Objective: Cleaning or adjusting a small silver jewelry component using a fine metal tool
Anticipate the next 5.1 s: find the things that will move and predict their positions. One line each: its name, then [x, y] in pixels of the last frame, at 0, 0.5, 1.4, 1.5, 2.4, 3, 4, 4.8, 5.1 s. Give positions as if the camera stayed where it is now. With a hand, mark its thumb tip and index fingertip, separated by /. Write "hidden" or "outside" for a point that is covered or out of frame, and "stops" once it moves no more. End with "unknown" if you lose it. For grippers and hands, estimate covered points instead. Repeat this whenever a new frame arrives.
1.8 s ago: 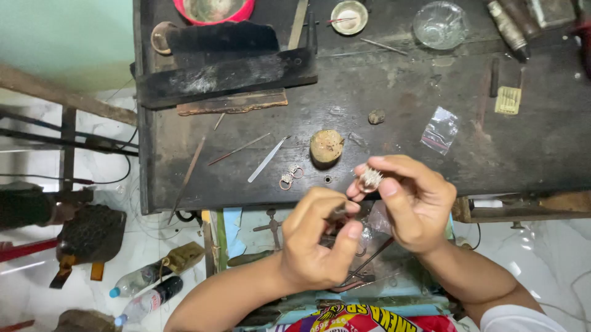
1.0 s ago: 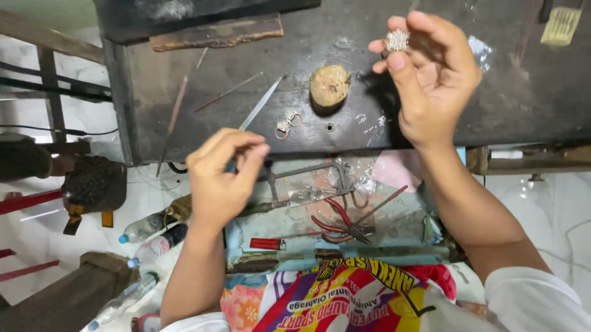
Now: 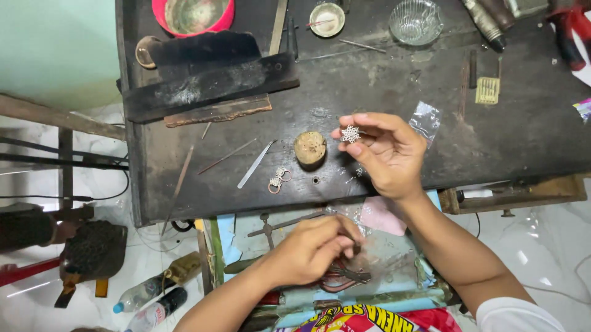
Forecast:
silver ring with star-shaped cluster head: [350, 135] [349, 147] [345, 166] [345, 167] [341, 174] [345, 175] stops
red-handled needle file: [329, 227] [248, 170] [242, 133] [240, 133] [251, 133] [251, 139] [248, 149] [249, 142] [248, 134]
left hand: [347, 238]/[355, 245] [287, 168]/[293, 170] [300, 160]/[299, 150] [300, 159]/[300, 149] [302, 160]/[311, 156] [308, 166]/[316, 159] [305, 169]/[319, 163] [309, 165]/[319, 163] [307, 163]/[311, 159]
right hand: [348, 147]/[359, 123] [351, 159]/[357, 141] [340, 177]/[355, 165] [342, 178]/[356, 167] [338, 180]/[349, 172] [342, 181]/[353, 173] [347, 181]/[358, 177] [346, 182]/[361, 178] [342, 185]/[361, 187]

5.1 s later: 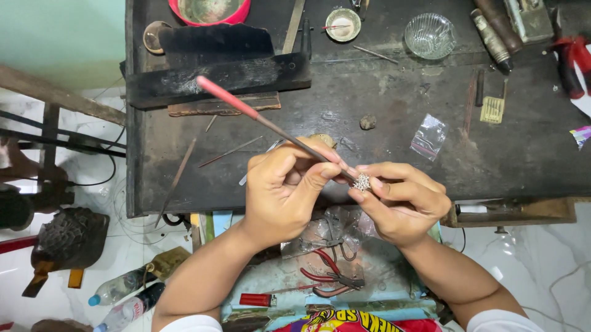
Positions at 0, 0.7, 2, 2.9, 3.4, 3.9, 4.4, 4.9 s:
red-handled needle file: [276, 129] [279, 124] [276, 156] [272, 145] [256, 137] [271, 139] [272, 150] [277, 153]
left hand: [332, 165]/[334, 161] [334, 163]/[335, 159] [344, 182]/[349, 182] [338, 174]/[340, 174] [322, 158]/[321, 169] [331, 164]/[334, 167] [336, 171]/[341, 170] [337, 171]/[343, 176]
right hand: [354, 190]/[374, 193] [352, 187]/[373, 191] [359, 194]/[375, 199] [361, 195]/[372, 195] [356, 189]/[382, 177] [358, 187]/[380, 180] [357, 185]/[378, 180] [355, 184]/[373, 179]

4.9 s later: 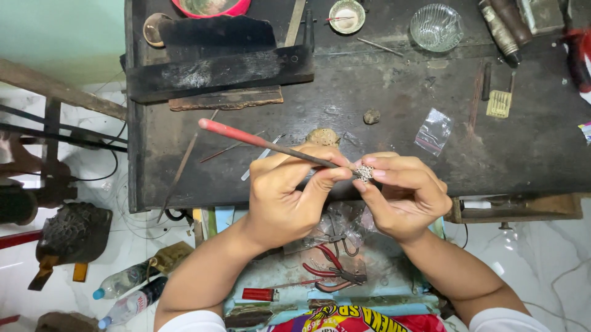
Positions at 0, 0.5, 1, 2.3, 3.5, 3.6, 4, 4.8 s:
red-handled needle file: [280, 148] [282, 159] [279, 159] [272, 143] [278, 174] [278, 174] [277, 179] [272, 138]
left hand: [340, 167]/[347, 172] [337, 171]/[347, 169] [339, 171]/[349, 171] [337, 162]/[347, 159] [352, 185]/[352, 182] [350, 187]/[352, 185] [349, 183]/[354, 179] [338, 164]/[340, 161]

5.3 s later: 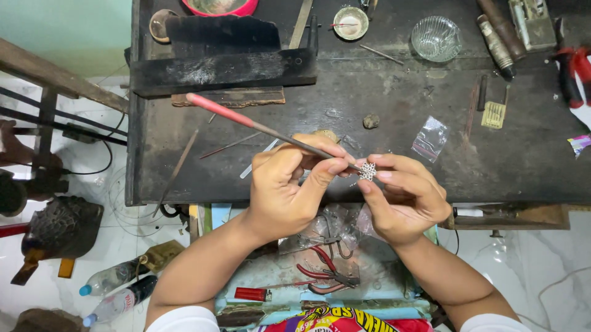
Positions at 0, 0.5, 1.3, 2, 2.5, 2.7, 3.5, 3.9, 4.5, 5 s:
silver ring with star-shaped cluster head: [368, 172] [366, 171] [366, 176] [365, 181] [359, 181] [365, 182] [365, 179] stops
red-handled needle file: [274, 133] [280, 134] [282, 140] [283, 149] [265, 129] [264, 130] [272, 145] [284, 119] [292, 114] [289, 117]
left hand: [339, 160]/[343, 155] [341, 162]/[343, 159] [349, 170]/[353, 170] [345, 175]/[352, 178] [336, 159]/[331, 162] [335, 158]/[333, 162] [343, 170]/[344, 168] [343, 161]/[343, 164] stops
right hand: [362, 181]/[382, 176] [360, 179]/[380, 174] [360, 180]/[379, 180] [361, 184]/[380, 182] [355, 187]/[376, 176] [362, 190]/[376, 176] [359, 187]/[380, 177] [356, 187]/[370, 176] stops

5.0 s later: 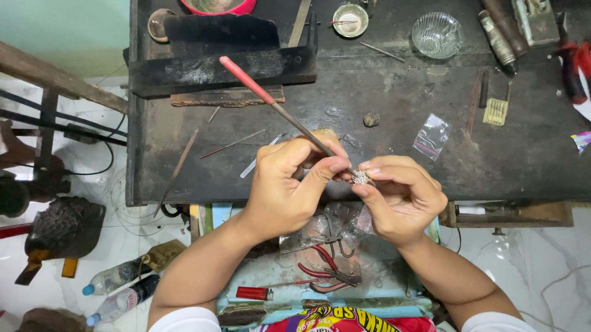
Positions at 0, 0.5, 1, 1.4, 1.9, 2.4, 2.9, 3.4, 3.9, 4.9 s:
red-handled needle file: [288, 117] [278, 131] [277, 137] [280, 148] [281, 167] [280, 166] [274, 137] [277, 146] [280, 150] [275, 163]
left hand: [341, 157]/[344, 164] [344, 161]/[343, 165] [345, 166]/[349, 167] [346, 173]/[351, 175] [346, 180]/[352, 174] [346, 181]/[352, 173] [342, 163]/[344, 163] [344, 168]/[347, 169] [354, 175]/[354, 174] [348, 179]/[351, 180]
right hand: [357, 182]/[371, 175] [360, 188]/[375, 177] [358, 182]/[376, 174] [361, 180]/[377, 174] [362, 184]/[379, 177] [363, 185]/[382, 177] [362, 187]/[380, 176] [367, 180]/[383, 171] [364, 184]/[378, 177] [367, 185]/[380, 178]

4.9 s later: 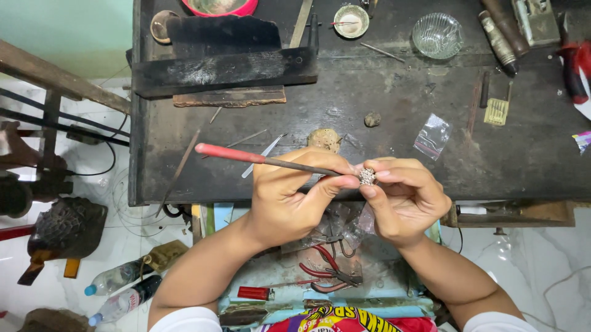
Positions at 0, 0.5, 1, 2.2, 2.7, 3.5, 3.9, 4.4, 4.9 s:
silver ring with star-shaped cluster head: [367, 176] [366, 177] [365, 176] [360, 178] [367, 175] [361, 174] [355, 185] [364, 187] [366, 190]
red-handled needle file: [277, 162] [277, 157] [261, 149] [285, 151] [257, 155] [300, 226] [298, 219] [315, 224] [316, 225]
left hand: [349, 178]/[352, 179] [347, 176]/[352, 179] [342, 168]/[342, 168] [348, 175]/[352, 177] [337, 163]/[339, 161] [323, 202]/[326, 192] [323, 199]/[327, 192] [339, 207]/[340, 202] [336, 207]/[340, 204]
right hand: [368, 184]/[381, 178] [367, 184]/[382, 178] [359, 182]/[379, 179] [353, 186]/[367, 183] [358, 180]/[385, 177] [354, 184]/[383, 166] [355, 197]/[379, 178] [364, 199]/[394, 180] [369, 202]/[373, 186]

